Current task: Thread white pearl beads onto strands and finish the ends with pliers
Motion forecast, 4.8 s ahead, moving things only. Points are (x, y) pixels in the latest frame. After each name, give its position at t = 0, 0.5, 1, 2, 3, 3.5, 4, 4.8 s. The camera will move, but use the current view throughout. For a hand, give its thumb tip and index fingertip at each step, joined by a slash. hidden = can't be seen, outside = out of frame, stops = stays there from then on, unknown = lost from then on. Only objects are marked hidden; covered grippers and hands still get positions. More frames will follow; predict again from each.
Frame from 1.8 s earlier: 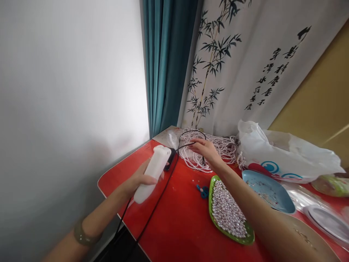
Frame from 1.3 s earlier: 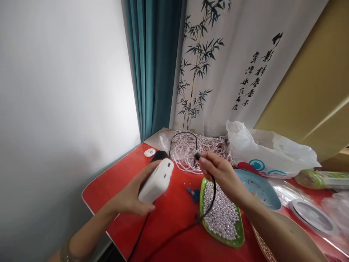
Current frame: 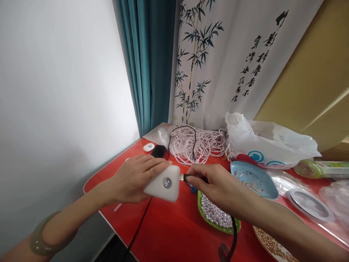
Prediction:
white power bank: (162, 183) (164, 186) (167, 190) (170, 194) (142, 174) (134, 169) stops
black USB cable: (234, 233) (224, 246) (253, 248) (247, 254) (178, 179) (161, 161) stops
left hand: (155, 186)/(171, 165) (156, 192)/(171, 167) (159, 191)/(177, 170) (160, 193)/(180, 174) unknown
right hand: (188, 176)/(191, 189) (196, 184)/(190, 186) (193, 180)/(209, 203) (192, 184)/(208, 203) unknown

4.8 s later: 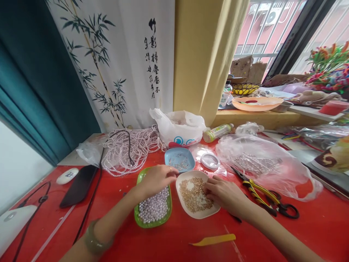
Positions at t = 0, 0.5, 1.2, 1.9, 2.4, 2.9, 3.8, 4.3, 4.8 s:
clear beading line: hidden (207, 181) (205, 174) (200, 145) (199, 158) (197, 142) (198, 146) (214, 173) (211, 173)
left hand: (176, 178)/(179, 174) (198, 190)/(202, 189) (196, 183)/(198, 182) (192, 173)/(194, 179) (195, 175)/(196, 182) (195, 176)/(197, 182) (193, 177)/(196, 182) (194, 176)/(195, 180) (192, 172)/(194, 173)
right hand: (211, 192)/(209, 195) (216, 183)/(216, 188) (217, 168)/(213, 173) (208, 117)/(206, 118) (206, 141)/(204, 143) (201, 101)/(198, 103) (203, 118)/(201, 118) (235, 169)/(239, 174) (234, 178)/(234, 181)

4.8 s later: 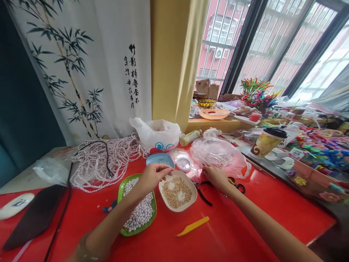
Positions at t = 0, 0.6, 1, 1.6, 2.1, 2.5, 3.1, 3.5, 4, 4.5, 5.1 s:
clear beading line: (188, 169) (181, 160) (186, 158) (195, 140) (200, 149) (197, 147) (181, 139) (181, 141) (178, 157) (171, 146) (172, 147)
left hand: (173, 169)/(174, 170) (158, 165)/(160, 166) (159, 158)/(161, 158) (163, 119)/(163, 118) (192, 142)/(192, 143) (191, 150)/(193, 154) (148, 143)/(149, 145) (151, 149)/(152, 152) (156, 148)/(156, 150) (150, 147)/(151, 149) (169, 149)/(169, 151)
right hand: (204, 171)/(205, 174) (205, 161)/(204, 160) (217, 165)/(214, 165) (230, 166)/(226, 167) (212, 156)/(206, 156) (205, 144)/(205, 140) (212, 137)/(211, 134) (210, 138)/(205, 135) (201, 166)/(207, 169) (191, 149)/(192, 149) (178, 150)/(174, 151)

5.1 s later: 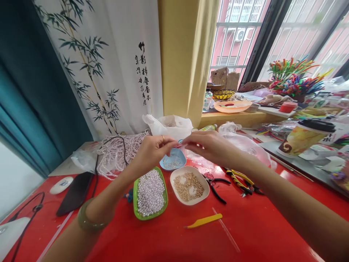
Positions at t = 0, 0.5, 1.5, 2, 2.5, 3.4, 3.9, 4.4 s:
clear beading line: (181, 142) (184, 133) (156, 141) (159, 141) (175, 144) (173, 148) (178, 182) (187, 231)
left hand: (177, 143)/(178, 146) (143, 132)/(144, 133) (155, 141)/(156, 143) (159, 143)/(159, 144) (164, 141)/(165, 141) (159, 147)/(158, 152) unknown
right hand: (186, 145)/(182, 146) (227, 136)/(222, 138) unknown

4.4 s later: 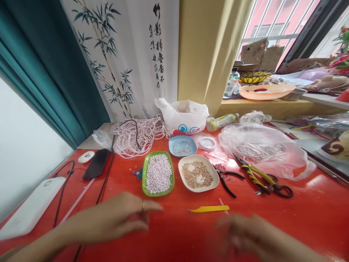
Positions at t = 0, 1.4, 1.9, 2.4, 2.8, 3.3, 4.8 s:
clear beading line: (190, 215) (193, 124) (184, 134) (192, 132) (190, 146) (204, 149) (193, 160)
left hand: (144, 229)/(162, 210) (149, 127)/(148, 129) (156, 128)/(156, 129) (166, 135)/(166, 137) (191, 147)/(190, 149) (184, 160)/(184, 162) unknown
right hand: (231, 233)/(214, 237) (244, 123)/(240, 127) (219, 147)/(215, 144) (220, 129)/(218, 130) (190, 148)/(186, 149) (227, 142)/(225, 145) (196, 160)/(192, 161)

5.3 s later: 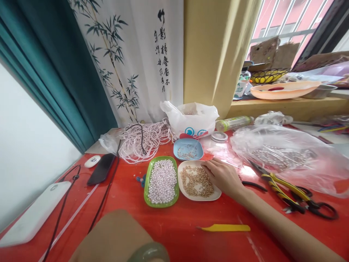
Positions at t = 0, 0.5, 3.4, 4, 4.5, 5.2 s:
clear beading line: (202, 164) (202, 163) (203, 163) (203, 156) (200, 162) (196, 162)
right hand: (204, 166)/(202, 166) (205, 165)/(201, 167) (203, 163)/(200, 166) (209, 160)/(204, 160) (203, 166)/(198, 164) (205, 165)/(203, 168)

